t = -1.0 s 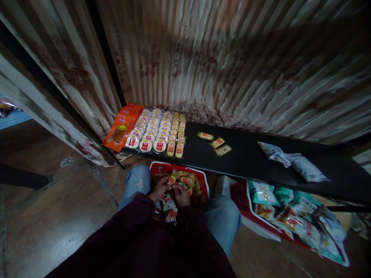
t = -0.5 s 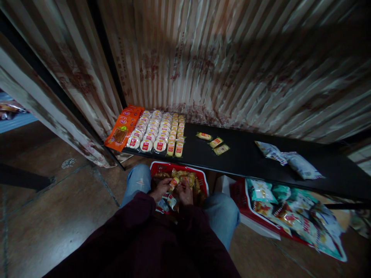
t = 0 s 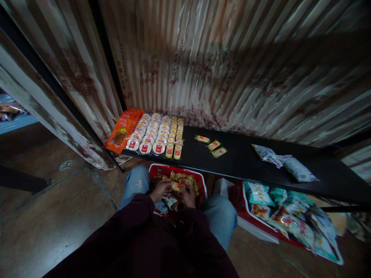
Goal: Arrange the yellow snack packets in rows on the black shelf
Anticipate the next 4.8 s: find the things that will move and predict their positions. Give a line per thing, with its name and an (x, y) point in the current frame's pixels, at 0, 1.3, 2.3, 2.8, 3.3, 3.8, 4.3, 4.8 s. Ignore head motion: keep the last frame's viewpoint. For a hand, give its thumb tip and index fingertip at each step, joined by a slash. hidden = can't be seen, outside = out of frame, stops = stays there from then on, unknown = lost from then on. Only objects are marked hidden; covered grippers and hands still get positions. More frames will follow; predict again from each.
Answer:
yellow snack packet with red label: (176, 187) (179, 188) (175, 184) (173, 185) (174, 185) (177, 185) (185, 177) (193, 163)
right hand: (181, 185)/(182, 182) (178, 188)/(179, 186) (180, 187)/(180, 180) (177, 184)/(176, 179) (178, 185)/(176, 182) (181, 185)/(179, 183) (187, 183)/(186, 179) (196, 169)/(195, 165)

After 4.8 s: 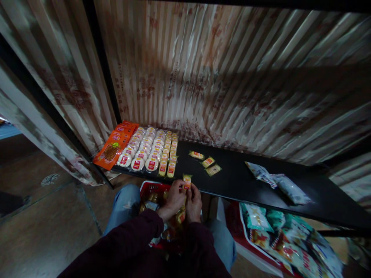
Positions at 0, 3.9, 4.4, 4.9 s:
yellow snack packet with red label: (187, 182) hidden (181, 139) (181, 139)

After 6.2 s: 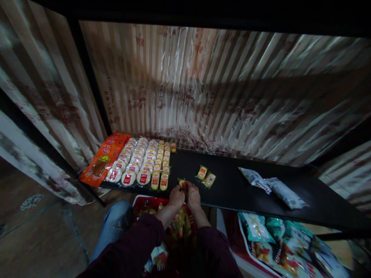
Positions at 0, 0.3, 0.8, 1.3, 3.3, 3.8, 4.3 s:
yellow snack packet with red label: (183, 186) (182, 189) (180, 195) (176, 201) (167, 221) stops
left hand: (183, 190)/(186, 189) (183, 197)/(185, 191) (180, 204)/(180, 197) (175, 209)/(175, 200) (164, 223)/(165, 216) (163, 221)/(162, 219) (162, 223)/(162, 221)
right hand: (186, 186)/(185, 184) (185, 190)/(183, 186) (186, 200)/(182, 193) (181, 203)/(182, 196) (170, 227)/(168, 221) stops

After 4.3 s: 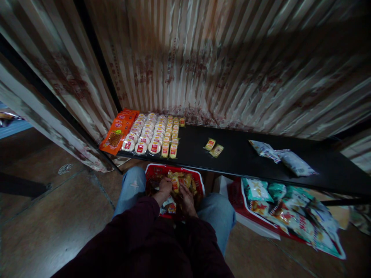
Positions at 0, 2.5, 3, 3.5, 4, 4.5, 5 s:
yellow snack packet with red label: (175, 184) (173, 190) (175, 186) (178, 185) (178, 186) (178, 186) (182, 181)

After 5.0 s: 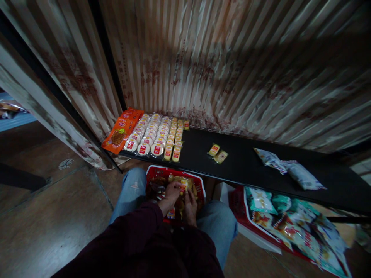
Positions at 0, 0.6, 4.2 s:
yellow snack packet with red label: (183, 186) (191, 179) hidden
right hand: (186, 191)/(185, 188) (192, 186)/(192, 183) unknown

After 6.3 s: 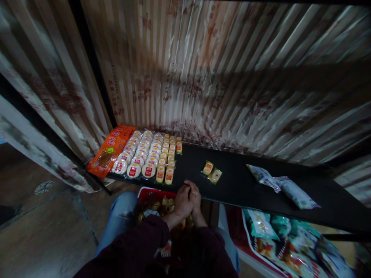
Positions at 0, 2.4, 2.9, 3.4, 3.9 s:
right hand: (189, 191)/(184, 184) (176, 218)/(177, 213) (175, 221)/(176, 212) (173, 221)/(175, 213) (167, 224)/(169, 213)

